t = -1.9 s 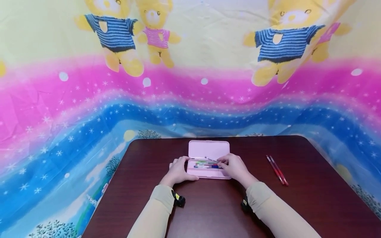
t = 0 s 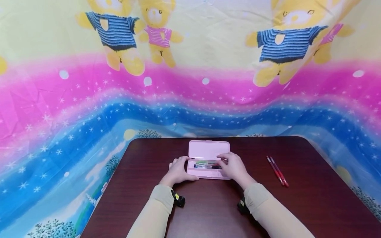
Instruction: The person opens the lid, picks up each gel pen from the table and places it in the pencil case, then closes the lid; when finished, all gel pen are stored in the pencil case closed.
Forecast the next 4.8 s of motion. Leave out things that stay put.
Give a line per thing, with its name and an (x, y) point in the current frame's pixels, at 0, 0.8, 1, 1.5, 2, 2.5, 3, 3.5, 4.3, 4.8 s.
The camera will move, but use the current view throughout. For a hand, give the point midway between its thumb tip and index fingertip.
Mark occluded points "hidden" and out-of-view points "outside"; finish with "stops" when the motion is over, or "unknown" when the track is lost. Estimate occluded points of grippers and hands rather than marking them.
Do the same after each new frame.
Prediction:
red gel pen: (275, 171) (275, 171) (276, 169) (278, 169) (279, 169) (267, 162) (240, 158) (212, 162) stops
right hand: (220, 160) (274, 162) (280, 166) (283, 171) (281, 171) (269, 164) (243, 159) (217, 163) stops

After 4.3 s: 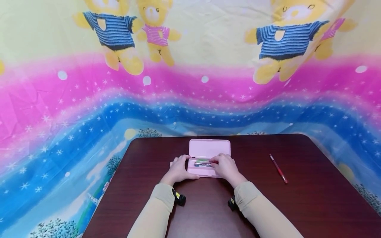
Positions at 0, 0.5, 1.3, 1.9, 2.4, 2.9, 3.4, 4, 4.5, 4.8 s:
red gel pen: (279, 169) (279, 169) (279, 169) (281, 169) (280, 169) (279, 169) (264, 163) (228, 158) (210, 160) (208, 160)
right hand: (212, 164) (215, 162) (257, 157) (279, 166) (281, 170) (281, 170) (267, 165) (234, 161) (216, 163) (214, 163)

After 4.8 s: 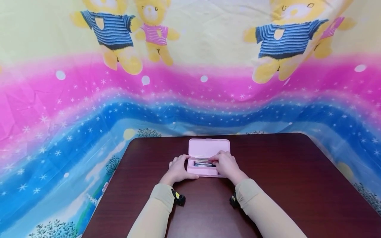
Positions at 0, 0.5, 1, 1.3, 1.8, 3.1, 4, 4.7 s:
pink pencil case: (210, 159) (210, 159) (210, 159) (210, 159) (209, 159) (209, 165) stops
right hand: (213, 163) (212, 163) (216, 148) (222, 137) (226, 136) (224, 158) (220, 173) (218, 173)

